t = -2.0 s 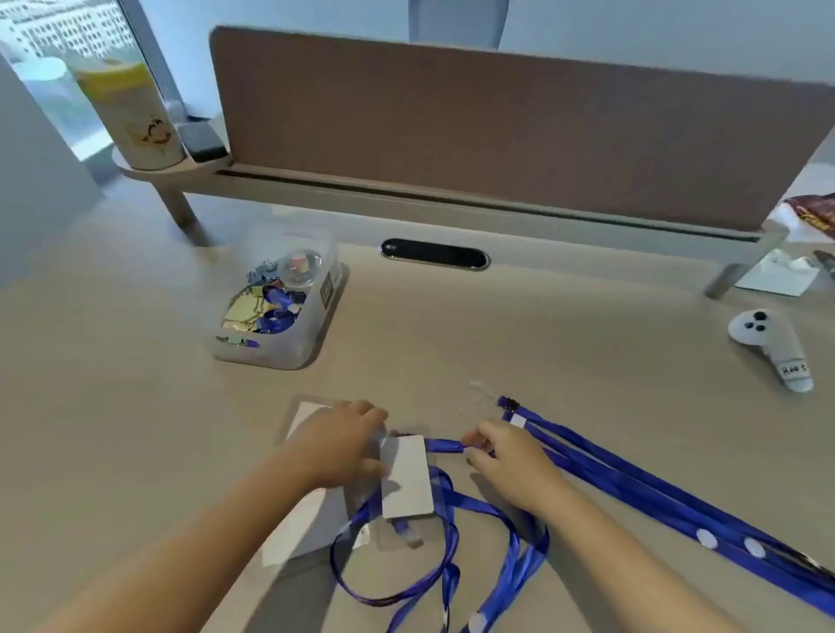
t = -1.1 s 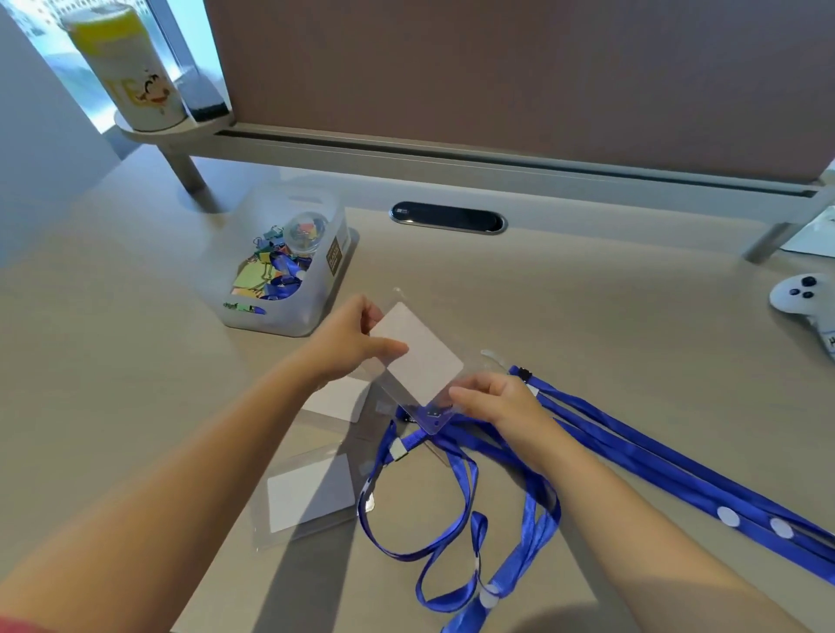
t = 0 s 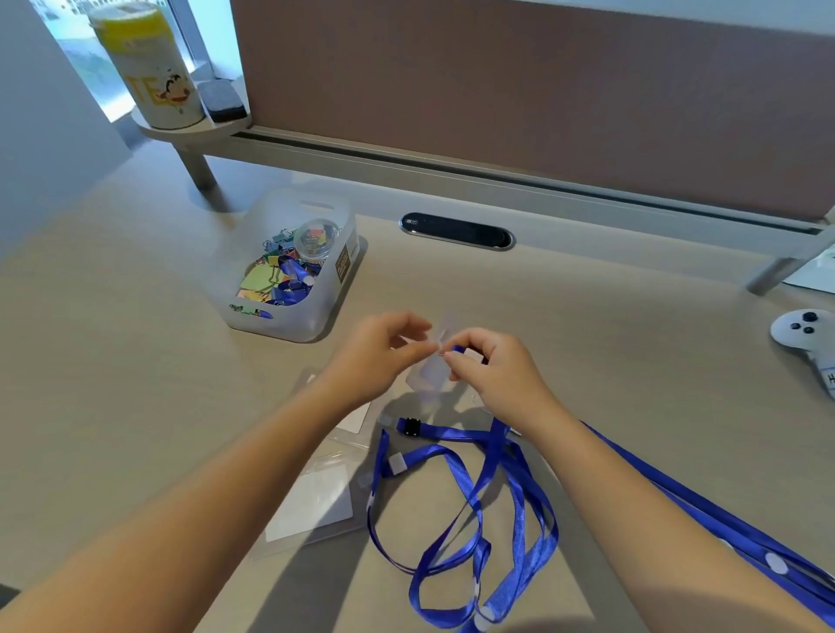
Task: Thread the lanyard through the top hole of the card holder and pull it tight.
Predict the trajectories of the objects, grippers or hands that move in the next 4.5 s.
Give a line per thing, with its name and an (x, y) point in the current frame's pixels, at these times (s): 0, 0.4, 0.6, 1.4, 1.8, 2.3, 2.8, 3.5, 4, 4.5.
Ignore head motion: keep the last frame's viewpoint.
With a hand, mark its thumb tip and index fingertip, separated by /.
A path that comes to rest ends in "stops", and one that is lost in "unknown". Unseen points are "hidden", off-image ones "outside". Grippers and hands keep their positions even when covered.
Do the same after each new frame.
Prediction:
clear card holder with white card: (432, 363) (423, 384) (432, 359) (420, 373) (428, 371) (438, 377) (415, 389) (430, 362) (445, 374) (444, 324)
blue lanyard with black buckle: (470, 509) (460, 492) (463, 492) (450, 489) (451, 488) (456, 489) (458, 483) (448, 469) (497, 445) (466, 427)
left hand: (437, 338)/(436, 316) (425, 343)/(422, 334) (417, 339)/(414, 344) (412, 344)/(419, 335) (432, 336)/(428, 333) (423, 356)/(417, 355) (422, 357)/(416, 357) (429, 319)/(443, 326) (433, 312)/(447, 317) (435, 301)/(441, 252)
right hand: (443, 345)/(431, 352) (454, 332)/(450, 333) (448, 325)/(460, 347) (436, 347)/(430, 355) (438, 336)/(430, 344) (439, 332)/(431, 342) (433, 340)/(441, 359) (432, 319)/(440, 334) (431, 306)/(440, 323) (454, 272)/(445, 277)

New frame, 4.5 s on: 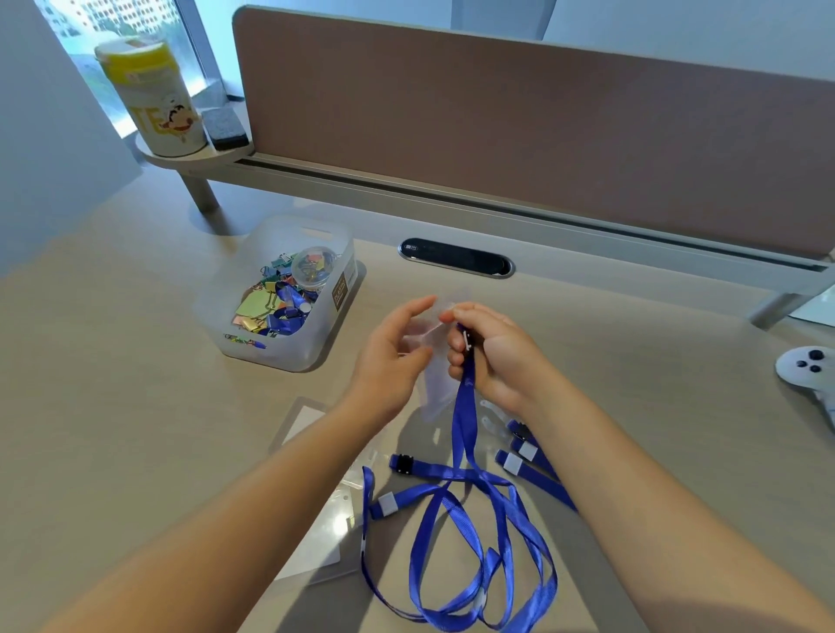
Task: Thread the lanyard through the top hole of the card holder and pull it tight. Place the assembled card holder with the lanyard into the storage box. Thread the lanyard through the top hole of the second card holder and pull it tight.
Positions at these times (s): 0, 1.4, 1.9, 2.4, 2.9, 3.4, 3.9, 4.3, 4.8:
clear card holder with white card: (437, 365) (339, 317) (317, 379) (245, 415) (259, 423) (225, 372) (198, 328) (193, 333) (305, 386)
blue lanyard with black buckle: (457, 476) (395, 352) (411, 365) (407, 383) (416, 408) (362, 368) (263, 270) (270, 304) (274, 307)
left hand: (428, 341)/(435, 290) (321, 337)/(337, 319) (307, 388)/(326, 375) (230, 426)/(256, 412) (245, 435)/(263, 424) (217, 394)/(229, 375) (180, 335)/(188, 316) (177, 339)/(184, 321) (314, 428)/(328, 421)
right hand: (448, 312)/(438, 320) (442, 292)/(428, 302) (414, 408)/(385, 378) (407, 422)/(393, 404) (401, 444)/(401, 428) (340, 333)/(347, 323) (249, 221)/(253, 211) (288, 291)/(279, 271) (476, 447)/(477, 429)

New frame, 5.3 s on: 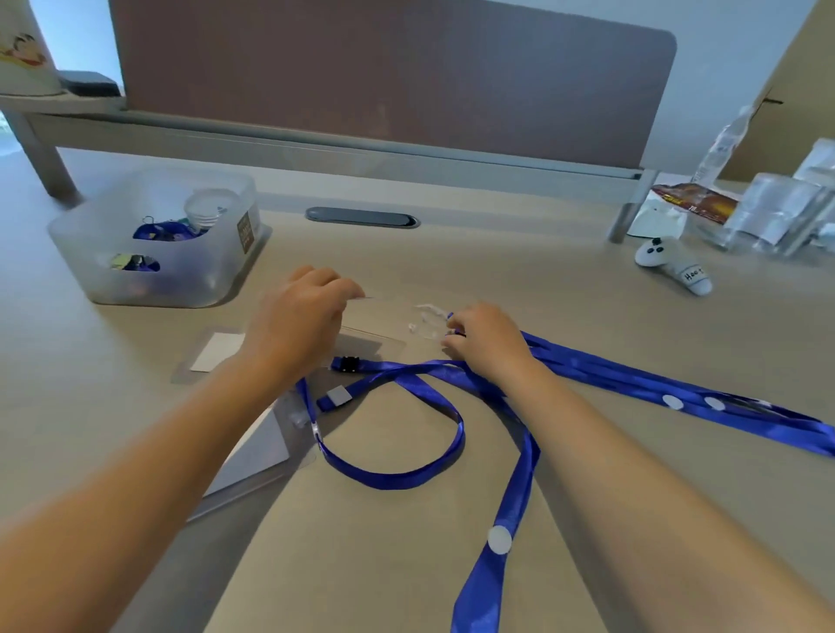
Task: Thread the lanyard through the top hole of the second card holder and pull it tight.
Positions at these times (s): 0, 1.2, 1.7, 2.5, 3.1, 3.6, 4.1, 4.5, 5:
clear card holder with white card: (365, 307) (371, 297) (366, 252) (324, 233) (361, 266) (374, 264) (336, 249) (256, 200) (251, 185)
blue lanyard with white slider: (652, 394) (487, 363) (439, 348) (445, 358) (440, 338) (431, 336) (432, 321) (394, 235) (429, 195)
left hand: (335, 297)/(355, 289) (349, 256)/(361, 240) (341, 242)/(358, 205) (327, 298)/(360, 251) (362, 229)/(366, 240) (353, 217)/(359, 229) (324, 242)/(362, 307) (289, 208)/(293, 218) (285, 193)/(289, 201)
right hand: (446, 334)/(457, 358) (395, 255)/(399, 276) (389, 245)/(379, 255) (377, 249)/(369, 264) (363, 247)/(352, 253) (356, 233)/(350, 241) (351, 230)/(349, 230) (405, 236)/(418, 234) (432, 209)/(428, 205)

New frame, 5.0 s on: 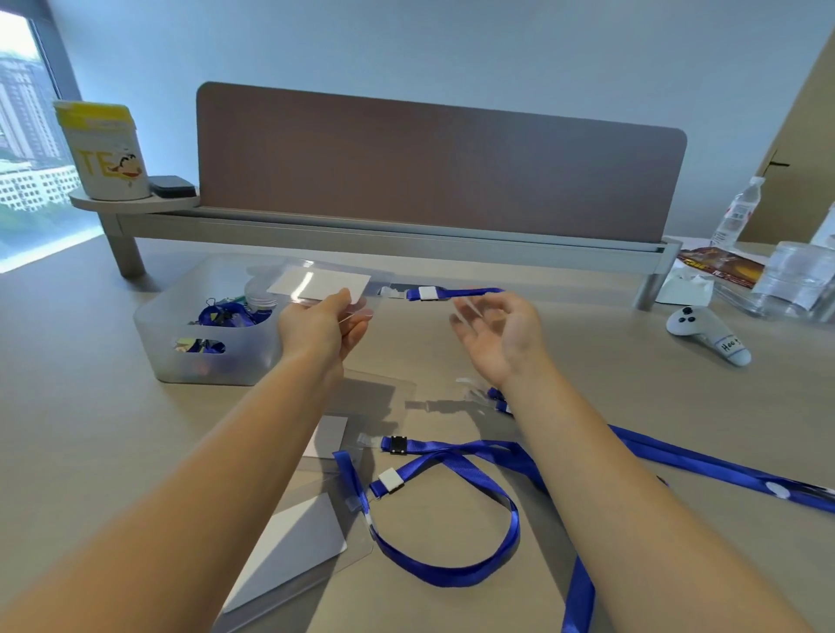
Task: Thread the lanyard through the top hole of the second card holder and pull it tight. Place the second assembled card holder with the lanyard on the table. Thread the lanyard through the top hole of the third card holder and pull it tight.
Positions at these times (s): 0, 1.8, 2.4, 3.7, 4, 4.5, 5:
clear card holder with white card: (320, 283) (364, 321) (349, 332) stops
blue lanyard with white slider: (480, 292) (525, 333) (528, 357) stops
clear card holder with white card: (325, 436) (325, 436) (315, 433) (363, 385) (356, 385) (360, 375) (330, 385)
blue lanyard with black buckle: (532, 474) (532, 474) (481, 489) (441, 445) (424, 457) (406, 442) (388, 438)
left hand: (346, 287)/(350, 294) (375, 335)/(364, 333) (307, 460)/(301, 429) (348, 386)/(338, 351) (357, 334)/(350, 312) (335, 333)/(333, 331) (328, 337)/(314, 338)
right hand: (477, 298)/(476, 297) (539, 333)/(530, 330) (419, 416)/(416, 407) (384, 339)/(381, 349) (370, 342)/(364, 346) (354, 326)/(346, 323) (341, 322)/(331, 335)

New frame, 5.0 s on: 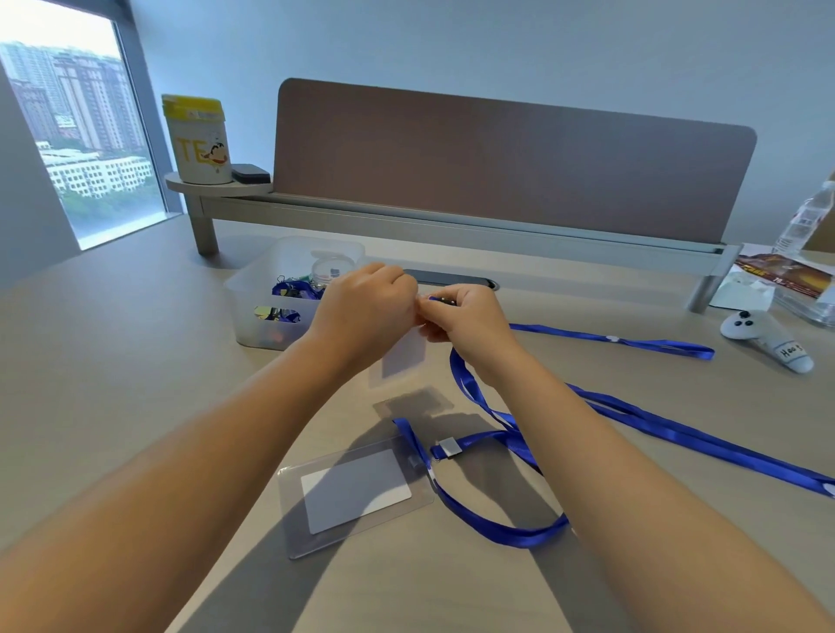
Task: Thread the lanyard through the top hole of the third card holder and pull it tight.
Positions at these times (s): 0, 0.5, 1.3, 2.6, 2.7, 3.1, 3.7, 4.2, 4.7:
clear card holder with white card: (402, 352) (393, 367) (413, 342) (386, 316) (392, 325) (391, 341) (382, 344) (335, 315) (236, 275)
blue lanyard with black buckle: (472, 389) (457, 388) (461, 389) (446, 357) (444, 367) (444, 404) (445, 405) (425, 379) (327, 227)
left hand: (401, 309)/(391, 309) (405, 306)/(391, 318) (409, 285)/(414, 271) (373, 315)/(387, 306) (379, 330)/(392, 320) (382, 337)/(396, 331) (375, 338)/(388, 333) (325, 306)/(330, 293) (214, 260)/(220, 251)
right hand: (417, 296)/(405, 307) (404, 303)/(394, 312) (414, 276)/(403, 286) (524, 231)/(509, 236) (519, 287)/(504, 292) (470, 373)/(469, 367) (486, 386)/(488, 379) (451, 320)/(448, 325) (352, 203)/(345, 201)

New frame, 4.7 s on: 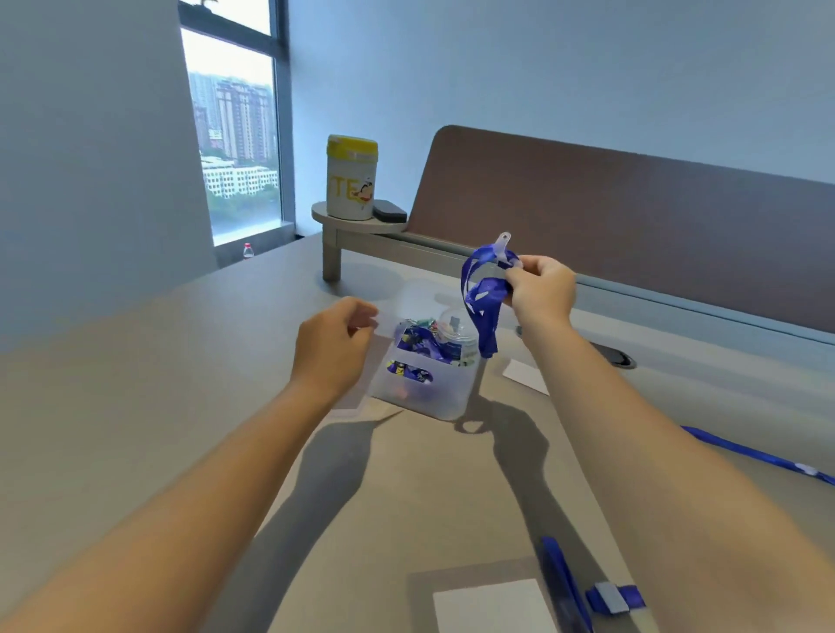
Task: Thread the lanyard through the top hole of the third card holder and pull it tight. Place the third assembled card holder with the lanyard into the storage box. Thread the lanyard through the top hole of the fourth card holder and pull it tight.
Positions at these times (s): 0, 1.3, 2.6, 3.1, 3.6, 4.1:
clear card holder with white card: (374, 324) (581, 422) (630, 471) (643, 474) (663, 501) (648, 442)
blue lanyard with black buckle: (484, 292) (429, 345) stops
left hand: (366, 314)/(370, 303) (573, 420)/(592, 403) (630, 415)/(626, 395) (644, 426)/(640, 409) (649, 431)/(651, 408) (649, 440)/(660, 432)
right hand: (510, 267)/(501, 263) (713, 478)/(684, 463) (705, 447)/(705, 473) (689, 450)/(705, 486) (693, 442)/(680, 461) (697, 422)/(682, 472)

